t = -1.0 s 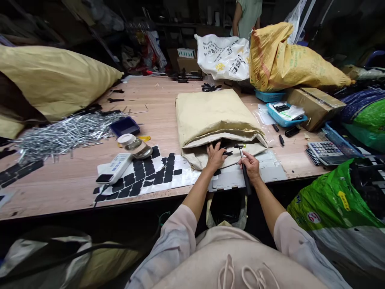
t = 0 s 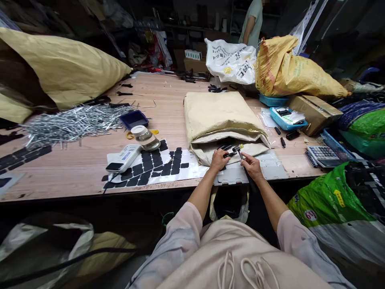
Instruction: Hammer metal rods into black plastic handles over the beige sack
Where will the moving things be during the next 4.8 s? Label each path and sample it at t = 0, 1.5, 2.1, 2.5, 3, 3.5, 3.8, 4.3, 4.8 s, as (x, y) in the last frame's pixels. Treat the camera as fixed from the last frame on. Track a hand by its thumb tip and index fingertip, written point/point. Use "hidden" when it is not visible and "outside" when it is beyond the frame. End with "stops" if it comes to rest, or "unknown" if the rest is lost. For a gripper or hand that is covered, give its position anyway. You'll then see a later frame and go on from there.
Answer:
black plastic handle with metal rod: (229, 155) (229, 154) (231, 156) (231, 155) (232, 156) (236, 201) hidden hidden hidden
black plastic handle with metal rod: (226, 148) (226, 148) (226, 148) (226, 148) (226, 148) (226, 148) (226, 148) (226, 151) (231, 156)
left hand: (229, 157)/(230, 155) (232, 155)/(232, 152) (233, 158)/(232, 155) (233, 158)/(233, 155) (233, 157)/(232, 154) (237, 203)/(237, 200) (242, 193)/(244, 188) (224, 154)/(222, 151) (230, 158)/(230, 155)

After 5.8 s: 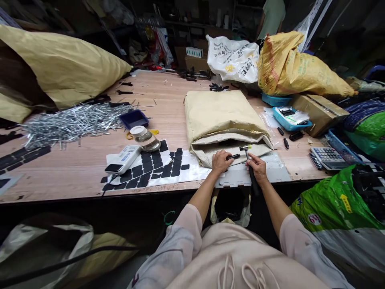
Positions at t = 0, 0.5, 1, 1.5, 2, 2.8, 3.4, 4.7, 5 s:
small hammer with black grip and yellow tip: (251, 169) (251, 170) (250, 170) (249, 169) (247, 169) (251, 170) (250, 170) (246, 169) (243, 168)
black plastic handle with metal rod: hidden hidden hidden (232, 157) (232, 157) (234, 162) (237, 164) (230, 156) (229, 155)
left hand: (233, 159)/(233, 157) (238, 207)/(238, 202) (231, 146)/(232, 144) (231, 159)/(231, 156) (232, 160)/(232, 156) (234, 165)/(234, 163) (235, 167)/(236, 165) (231, 158)/(231, 155) (231, 158)/(231, 155)
right hand: (248, 161)/(246, 153) (249, 161)/(247, 153) (249, 160)/(247, 153) (247, 161)/(245, 154) (244, 164)/(243, 156) (249, 161)/(246, 154) (248, 161)/(246, 155) (242, 163)/(240, 156) (239, 165)/(236, 157)

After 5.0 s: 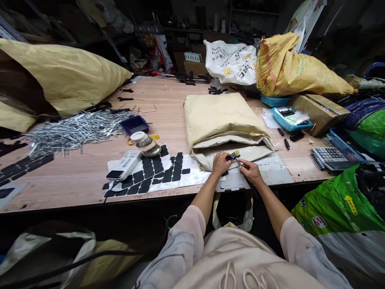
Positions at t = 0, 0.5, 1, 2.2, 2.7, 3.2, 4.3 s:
black plastic handle with metal rod: (230, 157) (232, 171) hidden hidden hidden hidden hidden
left hand: (231, 160)/(232, 157) (233, 175)/(232, 173) (243, 191)/(243, 191) (227, 161)/(228, 157) stops
right hand: (240, 167)/(237, 159) (247, 161)/(245, 154) (248, 161)/(246, 154) (245, 162)/(243, 155) (245, 162)/(242, 155) (244, 163)/(242, 156) (238, 166)/(236, 158)

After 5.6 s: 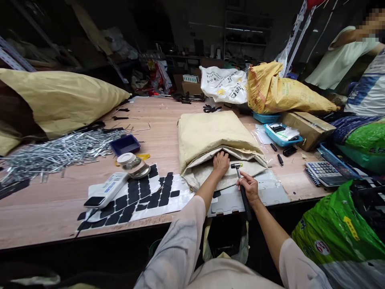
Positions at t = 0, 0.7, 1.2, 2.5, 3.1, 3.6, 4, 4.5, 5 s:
black plastic handle with metal rod: hidden (224, 176) (224, 173) (234, 225) hidden hidden hidden hidden hidden
left hand: (228, 159)/(228, 159) (222, 177)/(224, 172) (223, 176)/(224, 173) (235, 232)/(235, 225) (211, 164)/(212, 160) (214, 169)/(217, 163) (227, 180)/(225, 171) (223, 177)/(223, 173) (223, 178)/(223, 174)
right hand: (239, 179)/(237, 172) (238, 180)/(236, 172) (234, 181)/(233, 172) (239, 179)/(238, 170) (238, 178)/(236, 170) (238, 179)/(237, 171) (238, 179)/(236, 171) (235, 181)/(233, 172) (231, 182)/(229, 173)

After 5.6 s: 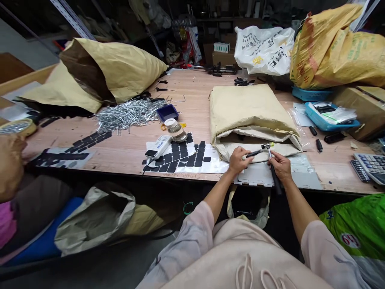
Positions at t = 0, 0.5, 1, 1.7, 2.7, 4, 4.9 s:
black plastic handle with metal rod: (253, 154) (255, 172) hidden hidden hidden hidden hidden
left hand: (253, 157)/(253, 153) (258, 170)/(260, 166) (240, 140)/(238, 140) (251, 153)/(251, 149) (251, 153)/(252, 149) (249, 138)/(249, 138) (250, 151)/(251, 148)

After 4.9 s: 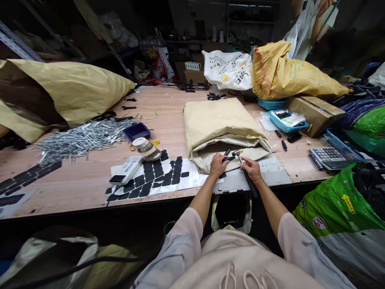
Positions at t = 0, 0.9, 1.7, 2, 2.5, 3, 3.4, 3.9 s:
left hand: (228, 160)/(228, 157) (228, 161)/(229, 157) (234, 217)/(235, 207) (242, 217)/(244, 211) (228, 152)/(227, 151) (228, 161)/(228, 157) stops

